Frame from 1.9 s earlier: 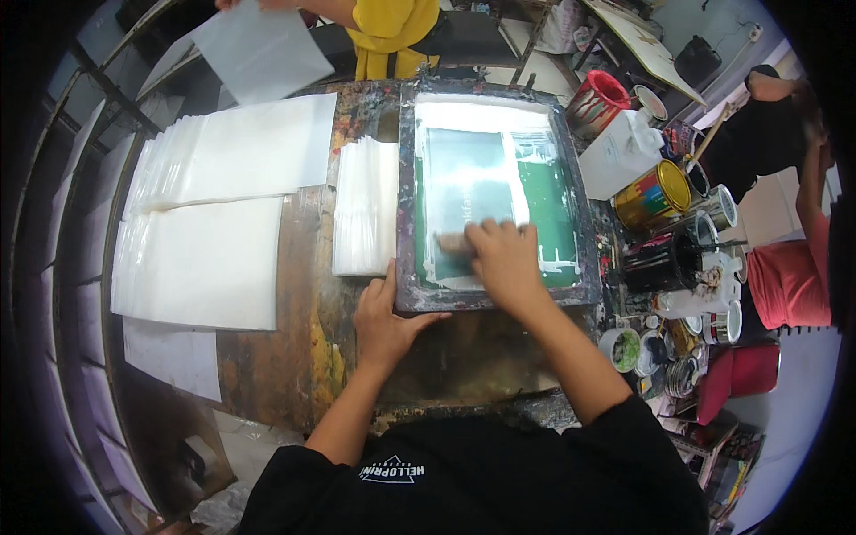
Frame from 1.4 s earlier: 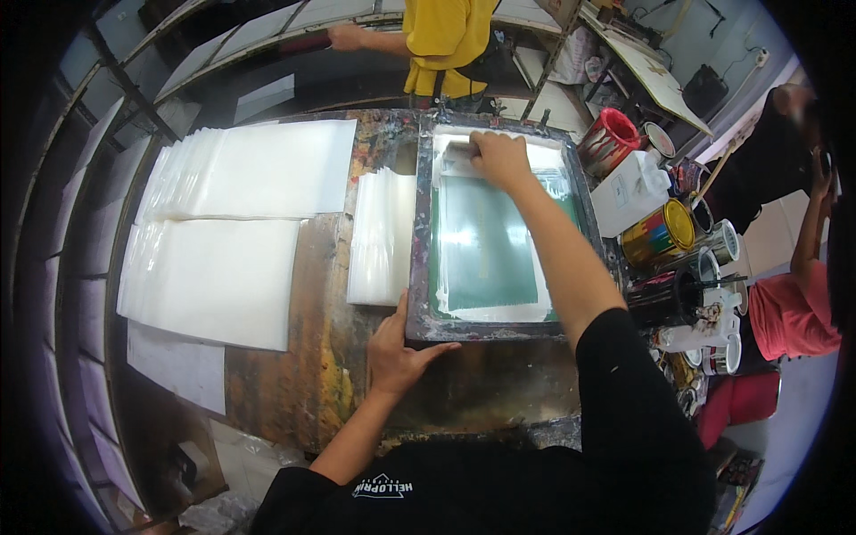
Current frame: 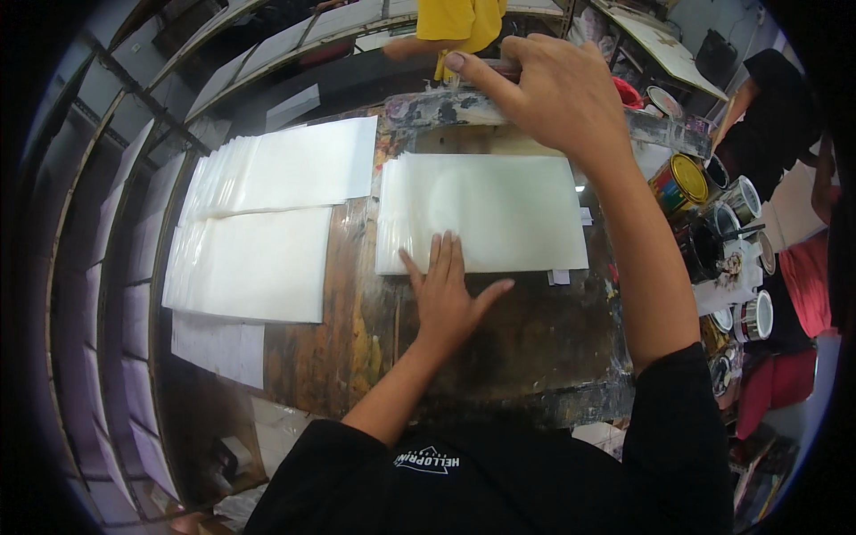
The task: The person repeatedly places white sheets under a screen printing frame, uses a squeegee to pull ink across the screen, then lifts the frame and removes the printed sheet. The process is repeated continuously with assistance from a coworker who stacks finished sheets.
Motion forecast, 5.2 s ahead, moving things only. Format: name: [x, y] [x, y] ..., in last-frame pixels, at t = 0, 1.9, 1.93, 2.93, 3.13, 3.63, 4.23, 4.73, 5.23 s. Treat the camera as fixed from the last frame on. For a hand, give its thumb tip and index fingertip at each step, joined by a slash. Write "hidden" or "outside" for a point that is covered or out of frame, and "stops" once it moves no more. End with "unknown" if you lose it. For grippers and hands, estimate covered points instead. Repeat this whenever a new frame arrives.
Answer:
screen printing frame with green mesh: [535, 118] [542, 105] [526, 105] [518, 207] [519, 203] [518, 199] [523, 130] [529, 117] [543, 109]
wooden squeegee: [506, 67] hidden hidden [496, 235] [492, 151] [502, 224] [507, 84] [498, 65] [500, 52]
translucent white plastic sheet: [498, 211] [350, 135] [350, 135] hidden hidden hidden hidden hidden hidden
translucent white plastic sheet: hidden [499, 219] [499, 219] [499, 219] [499, 219] [499, 219] [499, 219] [503, 215] [380, 193]
left hand: [505, 284]/[448, 237] [545, 267]/[541, 236] [546, 268]/[541, 236] [471, 317]/[429, 265] [475, 316]/[430, 261] [472, 306]/[428, 256] [427, 267]/[411, 260] [436, 242]/[425, 248] [329, 191]/[295, 185]
right hand: [455, 72]/[517, 76] [434, 29]/[512, 63] [429, 30]/[507, 64] [501, 246]/[494, 224] [495, 162]/[493, 148] [503, 237]/[506, 212] [455, 90]/[523, 92] [455, 57]/[527, 79] [456, 49]/[524, 65]

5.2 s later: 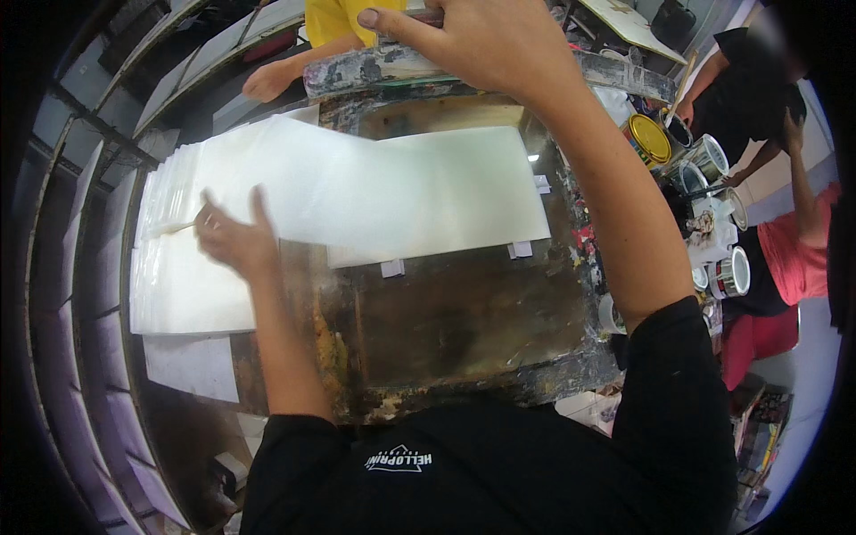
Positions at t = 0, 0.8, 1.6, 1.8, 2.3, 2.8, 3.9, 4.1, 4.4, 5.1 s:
screen printing frame with green mesh: [481, 74] [471, 63] [470, 174] [468, 176] [463, 172] [466, 170] [484, 74] [484, 80] [476, 69] [485, 75]
wooden squeegee: [431, 19] hidden [460, 249] [455, 237] [433, 109] [459, 225] [431, 22] [422, 32] [423, 28] [426, 19]
translucent white plastic sheet: [321, 185] [237, 78] [237, 78] [237, 78] hidden hidden hidden hidden hidden hidden
translucent white plastic sheet: [461, 194] [461, 194] hidden hidden hidden hidden [435, 179] [362, 182] [288, 190] [288, 190]
left hand: [271, 189]/[237, 188] [509, 235]/[503, 205] [432, 289]/[381, 241] [430, 297]/[385, 250] [433, 299]/[384, 249] [423, 260]/[371, 219] [335, 188]/[333, 204] [244, 209]/[229, 220] [493, 235]/[480, 198] [494, 223]/[489, 199]
right hand: [379, 21]/[460, 31] outside/[456, 19] [472, 262]/[460, 240] [465, 249]/[454, 229] [436, 121]/[432, 107] [443, 239]/[471, 207] [376, 30]/[440, 47] [376, 38]/[422, 39] [370, 13]/[454, 32] [371, 21]/[459, 39]

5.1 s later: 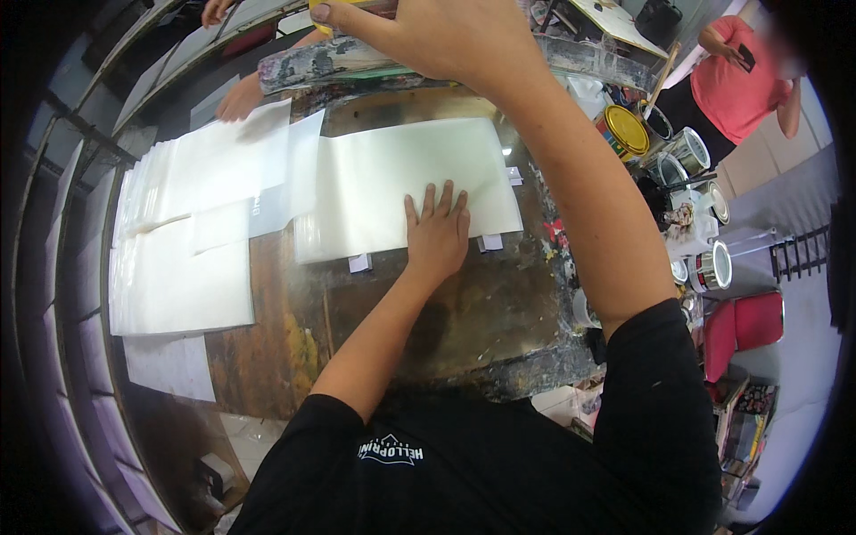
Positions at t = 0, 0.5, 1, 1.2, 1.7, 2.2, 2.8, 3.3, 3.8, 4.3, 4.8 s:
screen printing frame with green mesh: [448, 64] [449, 69] [436, 58] [445, 56] [422, 58] [444, 166] [438, 171] [435, 165] [437, 95] [432, 60] [446, 68]
wooden squeegee: [388, 8] [388, 17] hidden hidden hidden [425, 219] [406, 107] [428, 213] [397, 47] [403, 12] [389, 18]
translucent white plastic sheet: [417, 187] [417, 187] [417, 187] [417, 187] [417, 187] [417, 187] [417, 187] [417, 187] [417, 187] [419, 181] [274, 189]
left hand: [465, 216]/[461, 191] [469, 218]/[462, 192] [479, 220]/[473, 191] [482, 224]/[477, 193] [481, 216]/[466, 182] [409, 273]/[348, 224] [410, 294]/[351, 241] [404, 280]/[350, 236] [346, 225]/[315, 208] [343, 206]/[336, 220] [240, 197]/[203, 193]
right hand: [329, 12]/[424, 28] [334, 22]/[423, 33] [336, 6]/[411, 25] outside/[423, 23] [335, 6]/[422, 22] [441, 230]/[432, 206] [409, 116]/[404, 103] [428, 224]/[435, 199] [340, 62]/[426, 56] [339, 22]/[427, 32] [335, 25]/[417, 24]

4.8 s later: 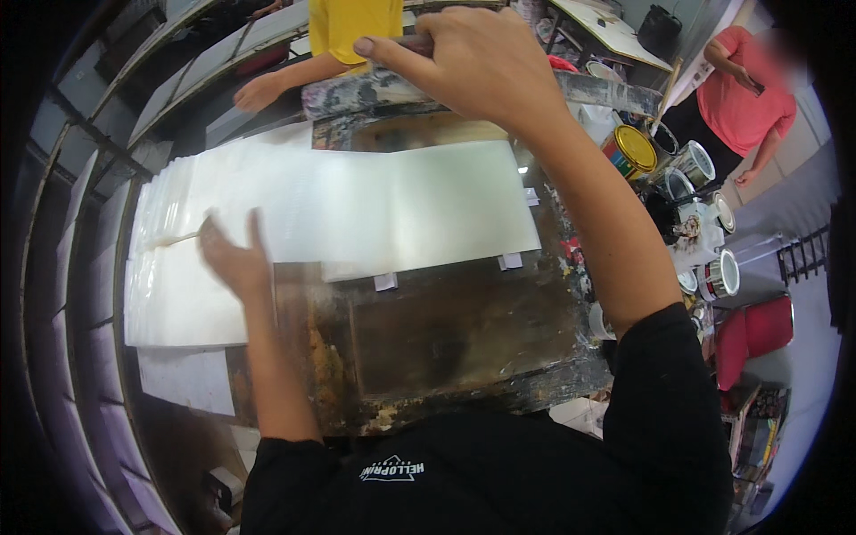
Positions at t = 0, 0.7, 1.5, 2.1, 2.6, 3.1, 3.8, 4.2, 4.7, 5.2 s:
screen printing frame with green mesh: [475, 96] [470, 81] [477, 89] [475, 93] [476, 87] [462, 87] [463, 163] [460, 145] [469, 189] [458, 191]
wooden squeegee: [421, 47] [421, 41] [420, 34] [421, 39] [419, 36] [426, 89] [434, 157] [433, 106] [443, 240] [429, 171]
left hand: [267, 214]/[229, 209] [492, 244]/[486, 217] [490, 235]/[481, 208] [490, 237]/[483, 209] [498, 234]/[489, 207] [502, 238]/[491, 208] [463, 297]/[418, 235] [491, 299]/[454, 242] [429, 290]/[379, 242] [426, 315]/[379, 266]
right hand: [373, 52]/[445, 53] [369, 17]/[452, 40] [377, 57]/[456, 59] [371, 41]/[440, 56] [369, 36]/[448, 57] [369, 23]/[449, 47] [399, 177]/[448, 142] [388, 133]/[430, 91] [458, 250]/[452, 225] [439, 180]/[435, 168]

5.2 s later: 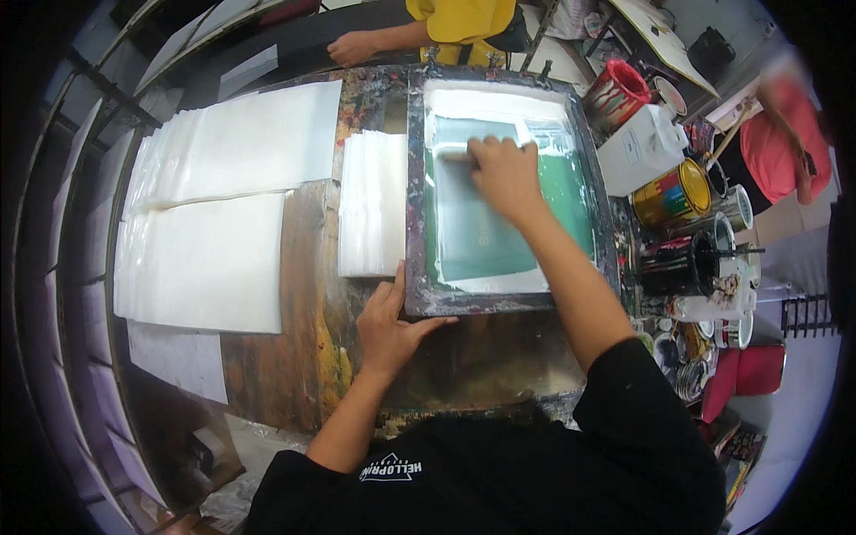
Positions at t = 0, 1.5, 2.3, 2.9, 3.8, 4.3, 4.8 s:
screen printing frame with green mesh: [503, 190] [570, 93] [573, 80] [584, 96] [505, 189] [502, 187] [532, 189]
wooden squeegee: [471, 159] [532, 10] outside [532, 1] [472, 161] [471, 124] [503, 234]
left hand: [447, 320]/[402, 260] [391, 253]/[377, 256] [515, 256]/[512, 219] [528, 259]/[519, 215] [450, 320]/[403, 258] [454, 314]/[402, 252] [456, 261]/[394, 203]
right hand: [480, 172]/[477, 157] outside/[556, 48] outside/[549, 30] outside/[560, 45] [483, 178]/[479, 163] [480, 134]/[480, 122] [470, 242]/[520, 212]

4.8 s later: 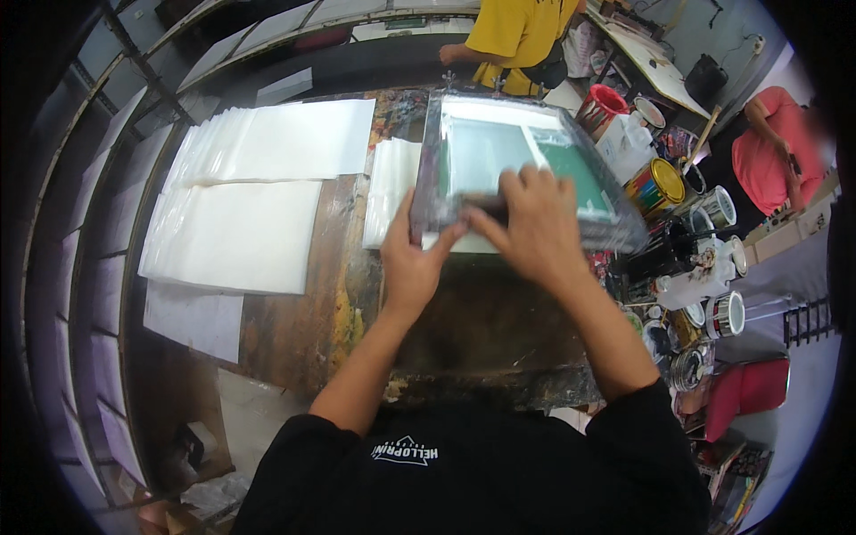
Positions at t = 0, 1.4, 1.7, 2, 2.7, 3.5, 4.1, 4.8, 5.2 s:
screen printing frame with green mesh: [519, 171] [536, 87] [533, 93] [534, 87] [511, 191] [508, 190] [526, 159] [564, 100] [556, 110]
wooden squeegee: [498, 205] hidden hidden hidden [480, 261] [485, 130] [504, 193] [515, 56] [522, 69]
left hand: [461, 227]/[415, 184] [496, 243]/[498, 213] [516, 248]/[513, 218] [517, 248]/[511, 216] [453, 289]/[411, 237] [460, 293]/[416, 236] [461, 216]/[408, 173] [402, 239]/[383, 223] [405, 232]/[395, 228]
right hand: [472, 209]/[510, 188] [466, 14]/[523, 55] [475, 8]/[528, 51] [464, 21]/[521, 67] [488, 275]/[484, 252] [488, 138]/[489, 127] [475, 195]/[519, 180] [474, 45]/[506, 46] [484, 61]/[510, 63]

